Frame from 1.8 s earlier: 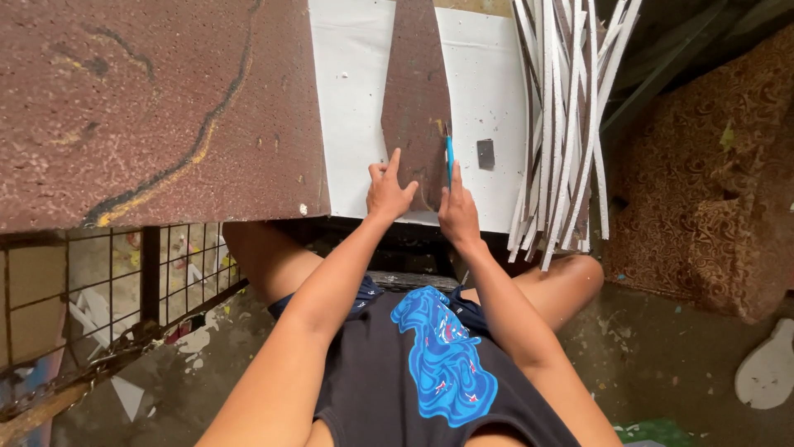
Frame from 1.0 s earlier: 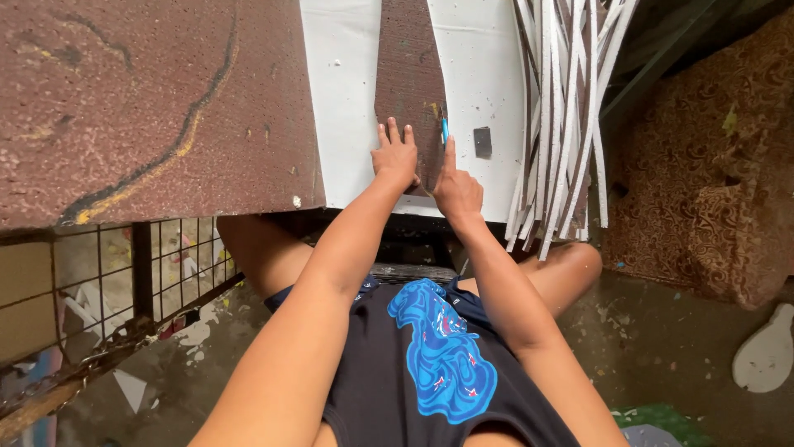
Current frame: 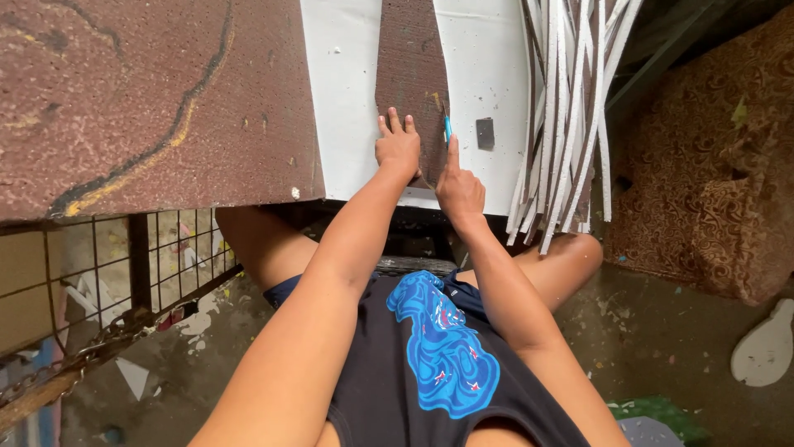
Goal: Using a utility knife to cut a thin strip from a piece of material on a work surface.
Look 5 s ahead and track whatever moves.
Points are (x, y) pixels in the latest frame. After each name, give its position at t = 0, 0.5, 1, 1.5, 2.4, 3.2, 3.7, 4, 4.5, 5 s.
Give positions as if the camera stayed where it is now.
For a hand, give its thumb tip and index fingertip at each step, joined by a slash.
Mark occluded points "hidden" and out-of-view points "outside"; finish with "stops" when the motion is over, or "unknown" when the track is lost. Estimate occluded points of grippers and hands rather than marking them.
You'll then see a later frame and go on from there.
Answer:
blue utility knife: (448, 130) (448, 136) (448, 145) (446, 149) (446, 162) (445, 167) (447, 155) stops
tapered brown foam piece: (411, 66) (410, 66) (410, 67) (410, 66) (411, 68) (410, 66) (411, 57) stops
left hand: (419, 177)/(407, 119) (418, 176)/(407, 119) (419, 177)/(406, 119) (419, 176)/(407, 118) (418, 176)/(407, 118) (419, 173)/(414, 122) (419, 178)/(417, 146) (426, 166)/(424, 140) stops
right hand: (447, 171)/(453, 136) (446, 177)/(454, 142) (446, 184)/(454, 150) (445, 188)/(453, 154) (444, 201)/(453, 166) (440, 204)/(452, 171) (444, 191)/(453, 158) (444, 181)/(453, 150) (445, 182)/(455, 150) (444, 188)/(455, 156)

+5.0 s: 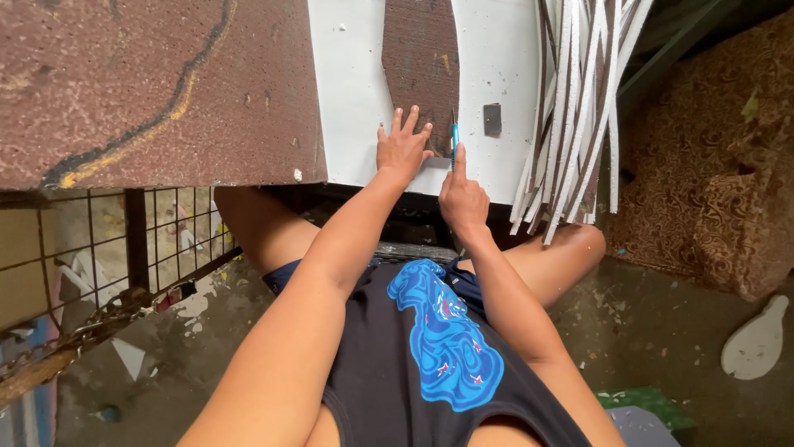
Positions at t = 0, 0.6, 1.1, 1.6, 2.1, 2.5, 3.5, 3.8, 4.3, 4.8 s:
blue utility knife: (455, 139) (455, 148) (454, 155) (453, 162) (452, 171) (451, 178) (480, 211) (472, 157) (462, 143) (481, 122)
tapered brown foam piece: (419, 34) (420, 35) (419, 36) (419, 35) (420, 37) (420, 38) (419, 32) (416, 28) (430, 72) (430, 81)
left hand: (430, 155)/(429, 129) (431, 156)/(429, 129) (431, 155)/(429, 129) (432, 155)/(430, 129) (431, 156)/(429, 130) (432, 156)/(430, 129) (424, 138)/(421, 117) (411, 117)/(384, 79) (408, 139)/(376, 102) (407, 139)/(378, 100)
right hand: (450, 177)/(461, 144) (449, 186)/(461, 153) (448, 192)/(459, 160) (449, 198)/(460, 166) (446, 208)/(458, 175) (445, 215)/(458, 183) (469, 238)/(482, 213) (470, 183)/(476, 170) (462, 170)/(467, 156) (478, 150)/(484, 135)

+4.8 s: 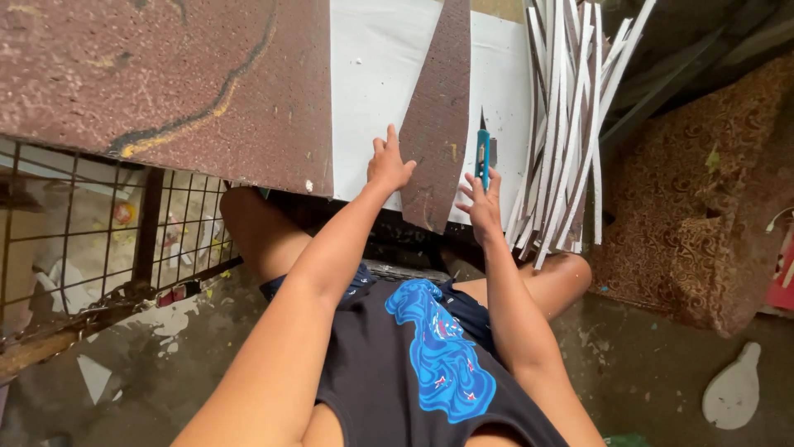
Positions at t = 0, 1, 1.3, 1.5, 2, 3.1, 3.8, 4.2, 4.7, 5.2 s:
blue utility knife: (483, 154) (478, 185) (480, 189) (479, 191) (480, 188) (437, 35) (438, 35) (438, 33) (437, 21) (438, 24)
tapered brown foam piece: (438, 115) (420, 152) (421, 148) (422, 151) (422, 150) (420, 141) stops
left hand: (413, 165)/(390, 129) (410, 172)/(391, 129) (415, 175)/(402, 129) (414, 176)/(401, 131) (418, 180)/(406, 110) stops
right hand: (479, 179)/(485, 166) (475, 208)/(481, 198) (476, 210)/(482, 199) (476, 212)/(482, 202) (479, 209)/(478, 201) (436, 63)/(440, 47) (437, 62)/(442, 46) (438, 62)/(442, 45) (440, 57)/(445, 26) (441, 60)/(447, 29)

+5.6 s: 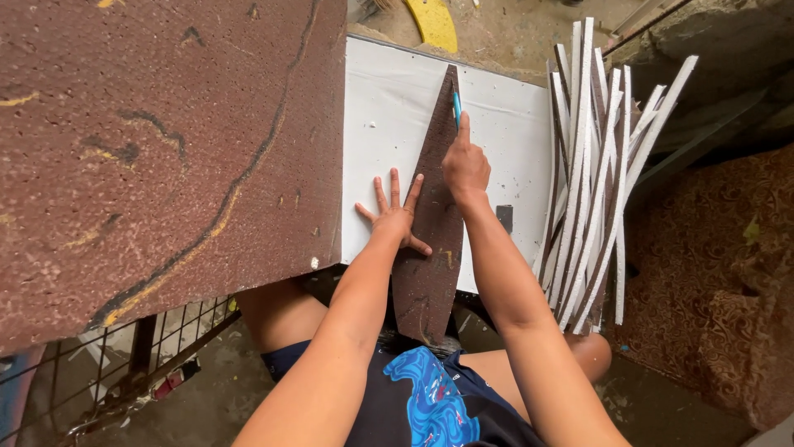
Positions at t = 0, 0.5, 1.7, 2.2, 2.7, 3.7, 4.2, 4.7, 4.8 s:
blue utility knife: (457, 108) (458, 119) (461, 143) (461, 154) (461, 152) (461, 173) stops
right hand: (459, 144)/(466, 114) (459, 154)/(467, 123) (461, 180)/(469, 150) (459, 189)/(468, 160) (461, 197)/(464, 160) (459, 215)/(465, 181) (461, 223)/(465, 188) stops

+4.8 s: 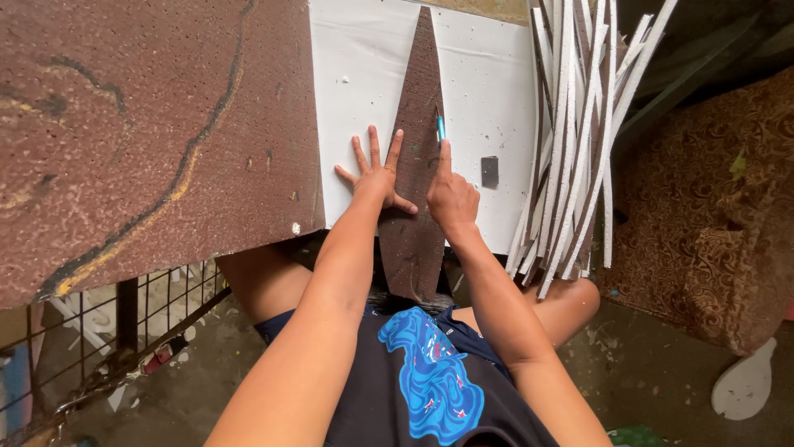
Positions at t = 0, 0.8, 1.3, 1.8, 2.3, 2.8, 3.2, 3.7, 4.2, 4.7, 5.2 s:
blue utility knife: (440, 130) (441, 134) (443, 141) (443, 149) (443, 157) (445, 169) (446, 168) (444, 125) (444, 105) stops
tapered brown foam piece: (414, 174) (415, 174) (415, 174) (416, 175) (416, 174) (418, 173) (416, 174) (416, 138) (418, 129) stops
left hand: (416, 215)/(398, 132) (415, 215)/(398, 133) (415, 215)/(398, 132) (417, 215)/(399, 133) (416, 214)/(399, 132) (416, 225)/(400, 178) (411, 222)/(398, 186) (410, 189)/(402, 157) (408, 193)/(398, 134) stops
right hand: (443, 178)/(446, 140) (443, 183)/(447, 144) (443, 189)/(447, 150) (441, 197)/(446, 158) (439, 198)/(447, 163) (439, 199)/(447, 167) (441, 201)/(449, 167) (439, 159)/(446, 125) (442, 145)/(449, 112) (446, 133)/(449, 105) (451, 133)/(451, 106)

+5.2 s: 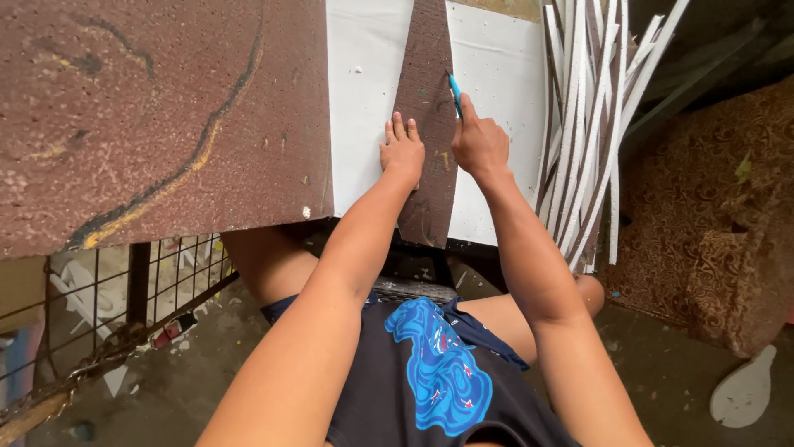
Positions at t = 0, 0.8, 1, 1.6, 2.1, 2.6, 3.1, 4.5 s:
blue utility knife: (455, 93) (456, 107) (456, 113) (457, 132) (459, 143) (457, 148) (457, 145) (459, 172)
left hand: (412, 187)/(409, 124) (407, 165)/(409, 121) (408, 164)/(409, 121) (408, 164)/(410, 120) (410, 172)/(412, 120) (414, 184)/(411, 122) (418, 191)/(411, 123) (412, 174)/(413, 120)
right hand: (461, 122)/(462, 96) (460, 140)/(462, 113) (460, 147)/(463, 120) (460, 165)/(465, 137) (461, 177)/(465, 150) (455, 177)/(460, 150) (458, 177)/(462, 148) (457, 202)/(465, 172)

